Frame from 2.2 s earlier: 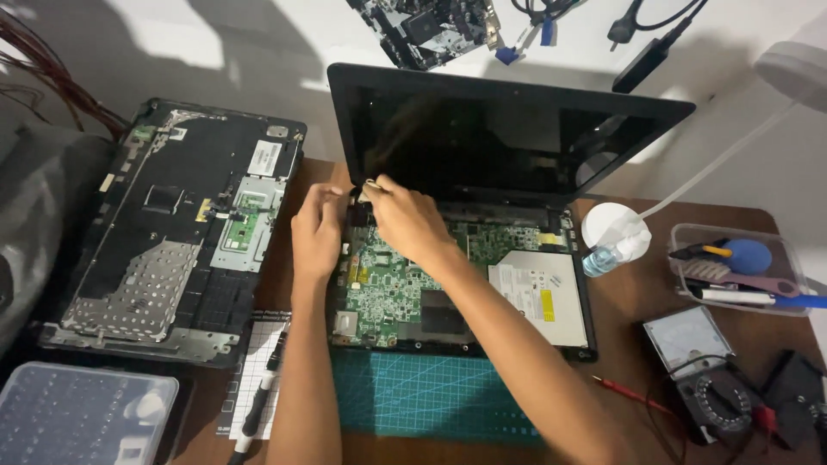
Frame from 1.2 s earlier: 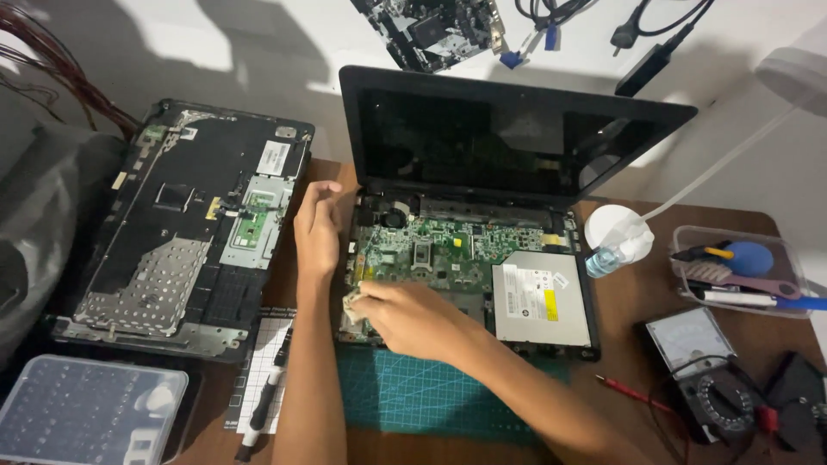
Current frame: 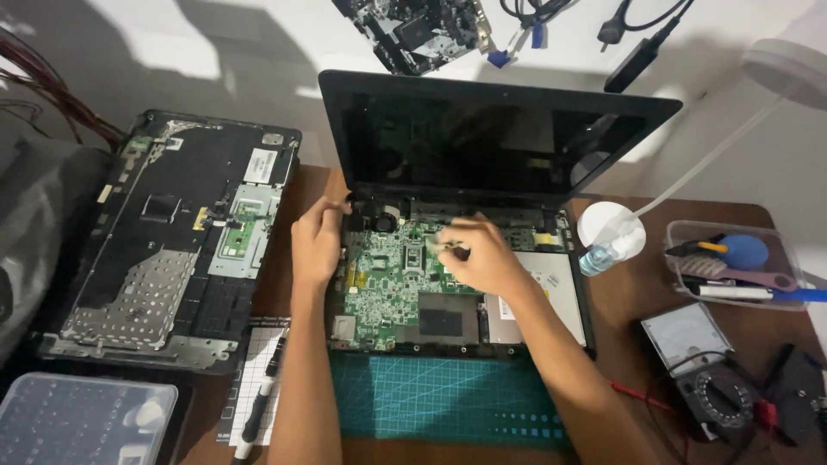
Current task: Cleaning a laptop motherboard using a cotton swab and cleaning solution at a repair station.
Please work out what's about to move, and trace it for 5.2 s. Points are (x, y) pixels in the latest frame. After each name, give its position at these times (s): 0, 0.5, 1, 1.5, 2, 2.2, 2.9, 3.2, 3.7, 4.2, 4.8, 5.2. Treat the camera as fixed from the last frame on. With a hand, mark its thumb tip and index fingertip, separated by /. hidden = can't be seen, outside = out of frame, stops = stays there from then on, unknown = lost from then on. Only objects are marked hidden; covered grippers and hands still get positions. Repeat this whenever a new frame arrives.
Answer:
small folded beige cleaning cloth: (438, 245) (433, 245) (412, 245) (408, 248) (406, 251) (407, 251) (416, 248) (419, 246) (426, 238) (429, 240) (436, 231) (440, 227)
left hand: (330, 213)/(352, 211) (334, 215)/(350, 215) (335, 219)/(351, 225) (331, 216)/(343, 231) (326, 216)/(337, 236) (333, 214)/(339, 239) (343, 205)/(347, 227) (344, 206)/(349, 225) (344, 209)/(349, 226) (342, 205)/(349, 223) (342, 191)/(346, 213) (346, 179)/(348, 206)
right hand: (445, 250)/(444, 260) (436, 245)/(439, 257) (426, 249)/(411, 254) (399, 270)/(402, 249) (403, 257)/(409, 253) (406, 254)/(410, 253) (421, 249)/(419, 256) (425, 245)/(427, 251) (434, 238)/(429, 247) (439, 251)/(430, 251) (439, 243)/(431, 231) (447, 236)/(440, 224)

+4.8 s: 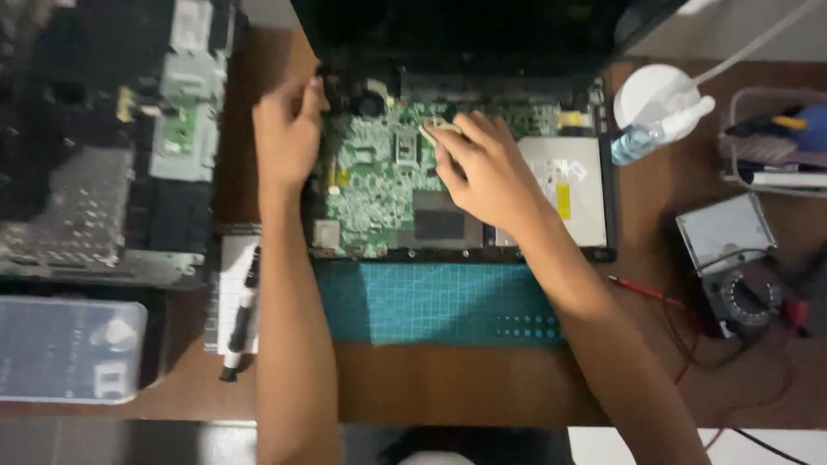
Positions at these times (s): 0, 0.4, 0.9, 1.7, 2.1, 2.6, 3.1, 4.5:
small folded beige cleaning cloth: (435, 133) (441, 128) (433, 162) (440, 173) (442, 175) (439, 151) (440, 173) (431, 176)
left hand: (315, 83)/(324, 112) (318, 65)/(325, 103) (317, 103)/(321, 138) (314, 104)/(327, 128) stops
right hand: (440, 148)/(429, 133) (449, 139)/(440, 124) (442, 167)/(439, 165) (441, 166)/(446, 180) (442, 164)/(443, 173) (441, 159)/(442, 170) (445, 164)/(453, 184) (434, 171)/(437, 186)

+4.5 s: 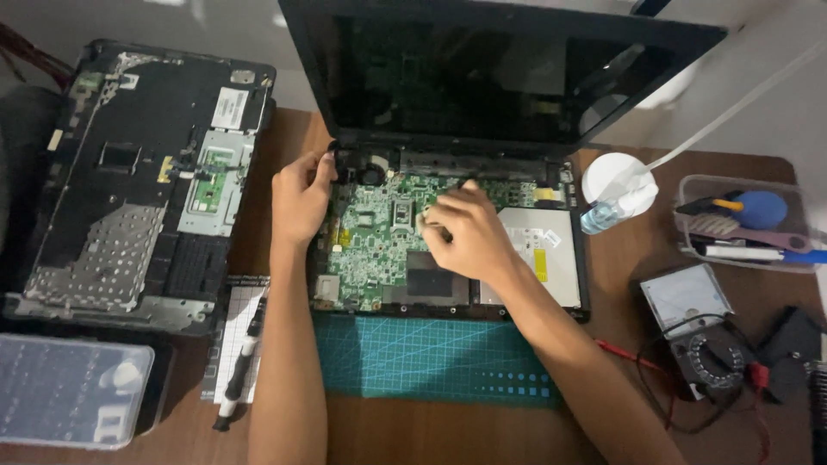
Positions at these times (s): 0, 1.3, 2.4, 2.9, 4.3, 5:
small folded beige cleaning cloth: (426, 222) (407, 247) (422, 212) (454, 201) (465, 212) (458, 217)
right hand: (429, 218)/(431, 232) (415, 250)/(419, 264) (439, 209)/(418, 203) (451, 207)/(432, 192) (461, 214)/(445, 217) (452, 220)/(439, 221)

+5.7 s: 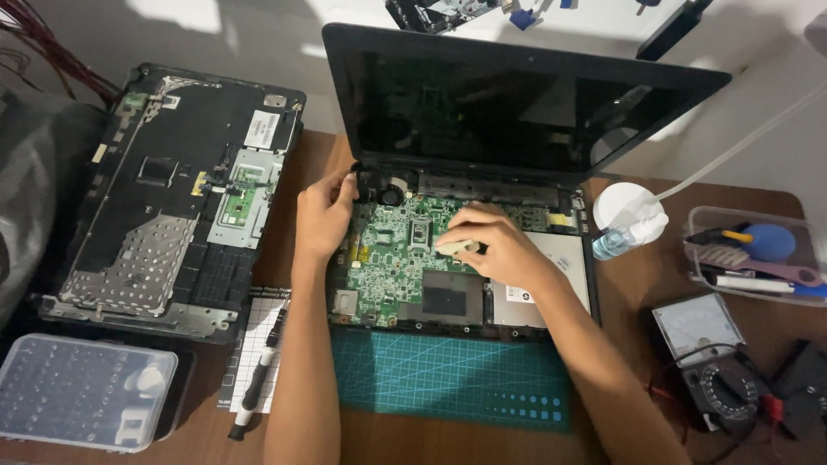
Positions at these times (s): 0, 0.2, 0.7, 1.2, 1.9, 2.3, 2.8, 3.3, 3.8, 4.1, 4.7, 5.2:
small folded beige cleaning cloth: (456, 247) (468, 240) (493, 244) (499, 247) (506, 228) (507, 226) (503, 240) (500, 235) (500, 235) (500, 240) (496, 247) (501, 237)
left hand: (352, 178)/(360, 196) (351, 177)/(359, 197) (352, 177)/(359, 195) (352, 177)/(358, 198) (352, 180)/(359, 197) (343, 174)/(354, 183) (334, 174)/(345, 170) (335, 176)/(346, 172) (337, 175)/(349, 173) (339, 175)/(352, 168) (339, 182)/(356, 175) (338, 180)/(354, 176)
right hand: (450, 252)/(442, 251) (458, 251)/(453, 248) (474, 252)/(483, 259) (478, 257)/(492, 259) (491, 234)/(499, 242) (490, 235)/(500, 242) (483, 250)/(503, 255) (491, 240)/(512, 245) (488, 249)/(513, 246) (490, 253)/(509, 252) (485, 255)/(501, 258) (484, 244)/(505, 250)

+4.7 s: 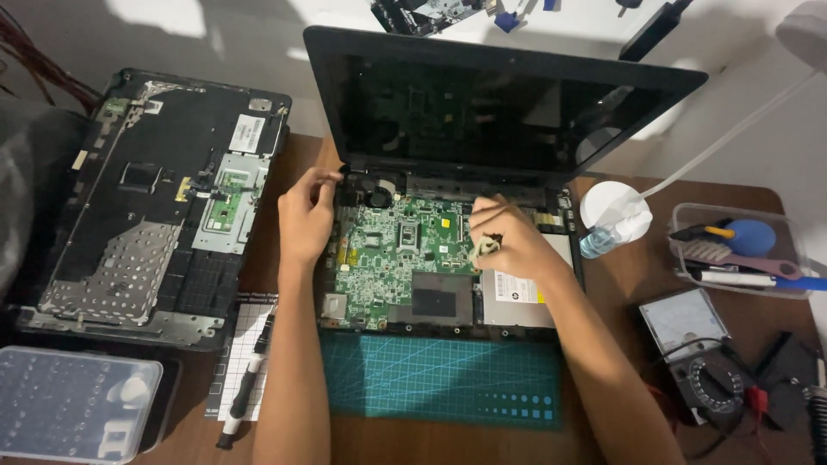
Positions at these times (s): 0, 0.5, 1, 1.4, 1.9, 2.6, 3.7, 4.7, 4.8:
small folded beige cleaning cloth: (485, 248) (490, 238) (483, 254) (487, 245) (492, 247) (488, 247) (453, 220) (424, 253) (427, 237)
right hand: (474, 256)/(490, 259) (473, 245)/(493, 251) (463, 260)/(485, 267) (475, 252)/(488, 259) (480, 255)/(494, 259) (479, 254)/(491, 262) (453, 229)/(450, 232) (422, 255)/(414, 252) (423, 240)/(417, 233)

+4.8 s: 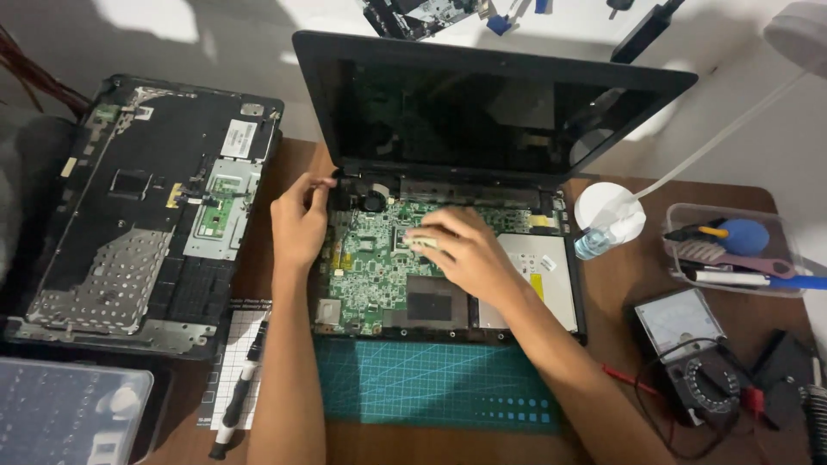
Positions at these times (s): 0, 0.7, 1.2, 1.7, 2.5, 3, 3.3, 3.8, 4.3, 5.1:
small folded beige cleaning cloth: (421, 240) (414, 250) (426, 249) (426, 249) (430, 230) (430, 247) (442, 215) (436, 219) (432, 223) (432, 245)
right hand: (417, 243)/(411, 237) (422, 250)/(404, 249) (426, 255)/(415, 258) (418, 254)/(415, 253) (427, 230)/(423, 229) (421, 251)/(420, 257) (441, 220)/(431, 210) (437, 220)/(423, 210) (432, 223)/(420, 215) (420, 250)/(423, 256)

